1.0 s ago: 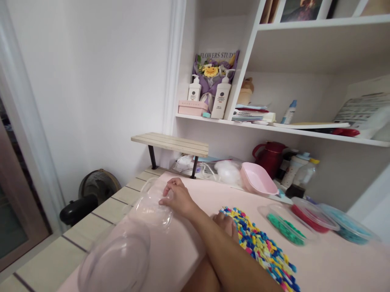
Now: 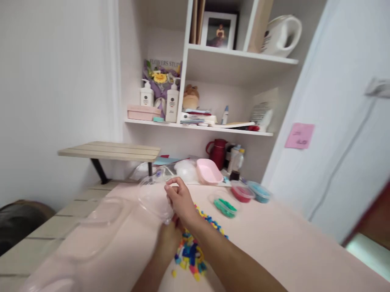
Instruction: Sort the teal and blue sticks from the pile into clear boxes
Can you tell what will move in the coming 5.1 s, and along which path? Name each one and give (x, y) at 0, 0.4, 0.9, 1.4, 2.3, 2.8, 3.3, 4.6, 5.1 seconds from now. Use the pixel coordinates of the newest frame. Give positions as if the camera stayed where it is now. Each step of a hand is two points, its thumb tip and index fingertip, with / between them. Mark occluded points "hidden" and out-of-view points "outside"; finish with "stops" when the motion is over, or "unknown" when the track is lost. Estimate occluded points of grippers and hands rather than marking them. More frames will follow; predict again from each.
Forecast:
clear plastic lid: (155, 195) (226, 191) (228, 197) (225, 198) (302, 218) (289, 205) (297, 209) stops
clear box of green sticks: (225, 207) (225, 207) (225, 207) (223, 204) (300, 222) (286, 209) (295, 215) stops
small clear plastic box: (102, 213) (102, 213) (102, 213) (102, 213) hidden hidden hidden (106, 214) (138, 192)
right hand: (167, 187)/(169, 187) (239, 186)/(236, 184) (243, 194)/(235, 186) (221, 218)/(219, 196) (309, 232)/(300, 215) (291, 216)/(285, 202) (288, 215)/(286, 194) (250, 237)/(245, 235) (254, 235)/(246, 235)

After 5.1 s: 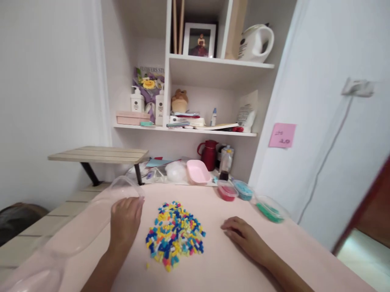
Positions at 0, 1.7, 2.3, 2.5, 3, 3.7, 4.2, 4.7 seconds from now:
small clear plastic box: (124, 191) (224, 214) (205, 204) (205, 202) (205, 204) (200, 204) stops
right hand: (228, 229)/(223, 230) (241, 233)/(233, 209) (223, 217)/(214, 214) (220, 214)/(214, 212) (224, 213)/(218, 197) (227, 219)/(228, 226) (203, 235)/(194, 228) (205, 231)/(195, 229)

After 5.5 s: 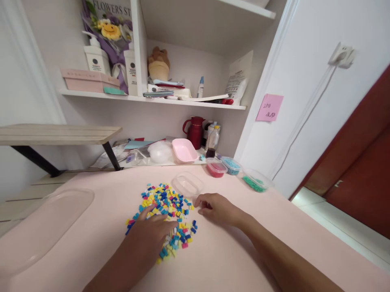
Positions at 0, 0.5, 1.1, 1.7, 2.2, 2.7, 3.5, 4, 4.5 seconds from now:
left hand: (163, 231)/(181, 227) (148, 212)/(151, 197) (165, 232)/(159, 206) (139, 206)/(146, 191) (143, 210)/(148, 199) (147, 211)/(157, 205) (161, 221)/(166, 199) (160, 215)/(166, 200) (124, 196)/(127, 193)
right hand: (203, 213)/(197, 209) (203, 220)/(198, 213) (199, 224)/(199, 222) (204, 218)/(196, 220) (204, 218)/(195, 217) (203, 217)/(195, 216) (201, 226)/(194, 222) (207, 223)/(201, 226) (208, 215)/(201, 214)

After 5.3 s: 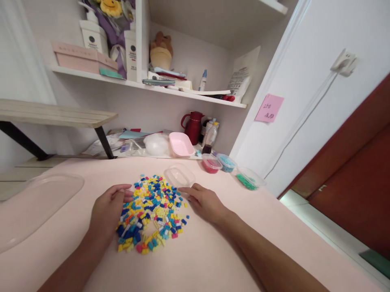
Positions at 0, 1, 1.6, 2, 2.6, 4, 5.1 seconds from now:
teal-tipped stick: hidden hidden hidden (182, 199) (180, 177) stops
left hand: (126, 190)/(130, 188) (127, 190)/(130, 189) (128, 191)/(131, 189) (127, 191)/(132, 189) (128, 192)/(133, 189) (132, 193)/(137, 190) (137, 193)/(141, 192)
right hand: (190, 198)/(180, 190) (190, 199)/(180, 196) (189, 203)/(181, 201) (188, 203)/(181, 203) (196, 185)/(190, 183) (186, 205)/(180, 207) (187, 200)/(183, 202)

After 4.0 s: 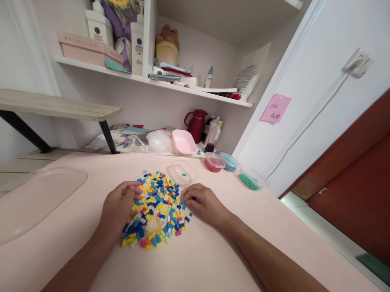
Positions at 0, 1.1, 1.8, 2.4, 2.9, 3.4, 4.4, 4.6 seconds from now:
teal-tipped stick: hidden (185, 199) (191, 178) (179, 174) hidden hidden hidden hidden
teal-tipped stick: hidden hidden hidden hidden hidden (181, 200) (190, 198) (196, 193)
left hand: (136, 188)/(140, 186) (141, 188)/(144, 187) (143, 190)/(147, 189) (142, 189)/(146, 190) (142, 191)/(147, 191) (143, 192)/(148, 191) (144, 192)/(150, 193) (145, 193)/(151, 194)
right hand: (189, 202)/(183, 204) (191, 198)/(186, 199) (194, 178)/(191, 179) (184, 201)/(178, 203) (186, 215)/(176, 208) (193, 208)/(180, 203) (189, 195)/(189, 200) (196, 188)/(196, 195)

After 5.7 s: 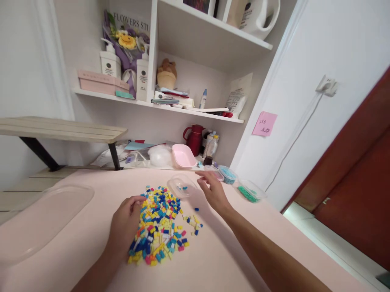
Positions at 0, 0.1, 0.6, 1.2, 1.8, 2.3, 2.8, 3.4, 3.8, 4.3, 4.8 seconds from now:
small clear plastic box: (182, 187) (182, 187) (182, 187) (182, 187) (182, 187) (182, 187) (182, 187) (182, 187) (182, 187) (189, 180) (199, 201)
pile of multicolored sticks: (158, 225) (158, 225) (156, 225) (157, 222) (158, 232) (160, 251) (160, 250) (162, 250) (161, 255) (161, 251) (161, 251)
left hand: (140, 203)/(145, 200) (131, 201)/(137, 195) (143, 205)/(142, 193) (149, 189)/(145, 180) (155, 200)/(159, 193) (160, 245)/(164, 226) (122, 221)/(123, 211) (141, 208)/(146, 200) (126, 220)/(129, 208) (124, 224)/(127, 214) (116, 226)/(122, 218)
right hand: (200, 179)/(196, 174) (205, 195)/(200, 198) (169, 221)/(171, 200) (167, 199)/(170, 187) (158, 195)/(152, 194) (167, 226)/(159, 219) (197, 216)/(192, 202) (160, 203)/(158, 189) (168, 204)/(153, 213) (194, 192)/(187, 190) (212, 217)/(202, 209)

